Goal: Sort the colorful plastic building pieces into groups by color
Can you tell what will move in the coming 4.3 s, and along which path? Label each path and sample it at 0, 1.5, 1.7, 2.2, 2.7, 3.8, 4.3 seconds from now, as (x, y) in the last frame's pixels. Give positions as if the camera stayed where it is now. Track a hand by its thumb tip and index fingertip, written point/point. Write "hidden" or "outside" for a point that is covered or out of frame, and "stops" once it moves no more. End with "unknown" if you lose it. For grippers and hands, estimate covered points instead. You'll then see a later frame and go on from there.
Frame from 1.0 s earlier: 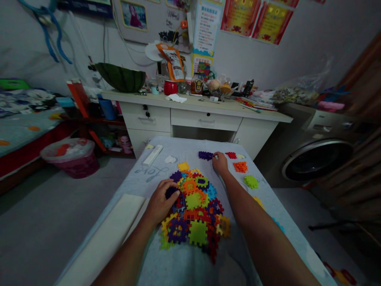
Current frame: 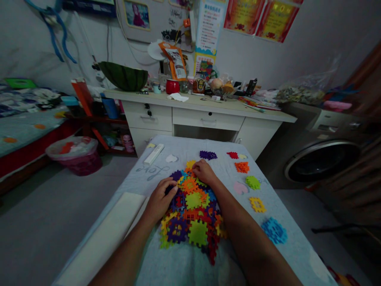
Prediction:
yellow square piece: (190, 166) (260, 203) (258, 202) (260, 202) stops
green open-center piece: (201, 183) (201, 183) (201, 183) (201, 183) (203, 181) (252, 178) (257, 179)
right hand: (194, 170)/(192, 170) (257, 209)/(258, 194) (256, 206)/(257, 194) (247, 199)/(247, 186) (202, 186)/(203, 178) (249, 180)/(251, 173) (258, 180)/(259, 177)

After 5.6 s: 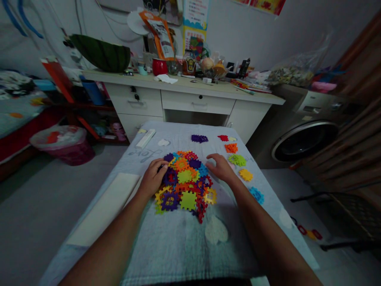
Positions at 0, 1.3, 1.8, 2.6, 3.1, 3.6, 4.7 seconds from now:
red open-center piece: (191, 156) (191, 156) (192, 156) (207, 150) (228, 132) (226, 136) (226, 137)
right hand: (209, 164)/(207, 158) (206, 141)/(210, 139) (192, 163)/(193, 154) (205, 154)/(206, 147) (230, 135)/(230, 134) (230, 135)/(229, 137) (188, 159)/(185, 152)

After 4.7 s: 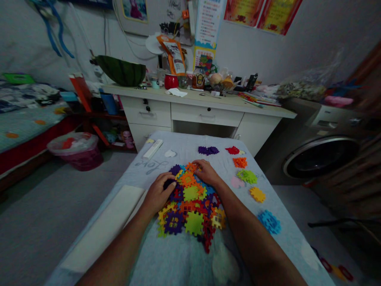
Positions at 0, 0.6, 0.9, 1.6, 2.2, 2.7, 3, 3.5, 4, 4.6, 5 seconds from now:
orange square piece: (192, 168) (234, 157) (234, 160) stops
yellow open-center piece: (196, 168) (196, 168) (196, 168) (196, 168) (196, 168) (195, 169) (204, 167) (210, 173) (212, 173) (213, 171) (223, 171)
right hand: (195, 173)/(192, 165) (238, 158)/(235, 154) (239, 160)/(236, 157) (239, 163)/(234, 161) (233, 164)/(229, 163) (204, 172)/(197, 170) (208, 169)/(205, 168) (214, 180)/(210, 177) (211, 179)/(210, 174) (210, 178)/(206, 173) (220, 174)/(220, 165)

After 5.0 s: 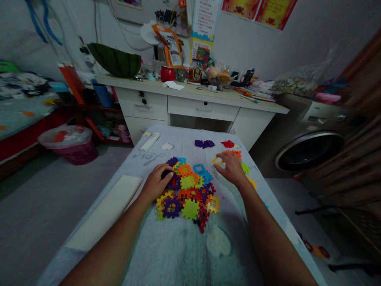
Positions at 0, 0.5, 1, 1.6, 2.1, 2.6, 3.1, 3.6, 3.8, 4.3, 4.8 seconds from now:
yellow open-center piece: (218, 161) (255, 180) (254, 184) stops
blue open-center piece: (199, 168) (199, 168) (199, 168) (199, 169) (233, 176) (253, 199) (254, 207) stops
right hand: (215, 165)/(216, 156) (255, 181)/(257, 175) (253, 179)/(252, 174) (206, 173)/(199, 169) (236, 171)/(232, 168) (259, 194)/(256, 193) (258, 199)/(254, 195) (215, 185)/(208, 179) (213, 183)/(206, 176) (210, 188)/(205, 176) (217, 182)/(217, 170)

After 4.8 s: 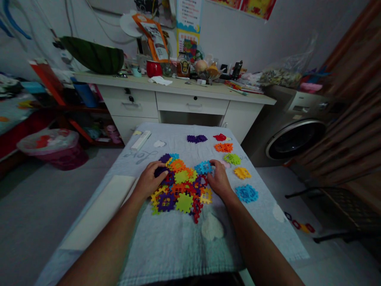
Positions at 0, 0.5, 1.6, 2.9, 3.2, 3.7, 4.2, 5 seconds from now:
blue square window piece: (205, 167) (228, 165) (249, 193) (249, 193) hidden hidden hidden hidden
blue square window piece: (199, 171) (199, 171) (199, 171) (243, 173) (247, 190) (243, 189) stops
red toothed frame piece: (203, 181) (203, 181) (203, 181) (203, 181) (203, 181) (203, 181) (203, 181) (228, 139)
right hand: (210, 174)/(209, 163) (231, 172)/(231, 160) (258, 190)/(253, 179) (251, 174)/(247, 173) (253, 186)/(248, 185) (233, 178)/(229, 175) (207, 185)/(200, 176) (227, 143)/(226, 141)

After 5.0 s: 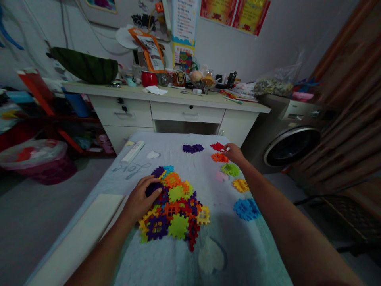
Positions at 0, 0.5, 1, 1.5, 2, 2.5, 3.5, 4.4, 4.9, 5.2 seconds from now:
red toothed frame piece: (225, 149) (222, 148) (220, 147) stops
orange open-center piece: (173, 180) (173, 180) (173, 180) (174, 179) (190, 164) (220, 151) (219, 158) stops
solid green square piece: hidden hidden hidden hidden (173, 176) (173, 176) (172, 178) (225, 168) (224, 172) (224, 172)

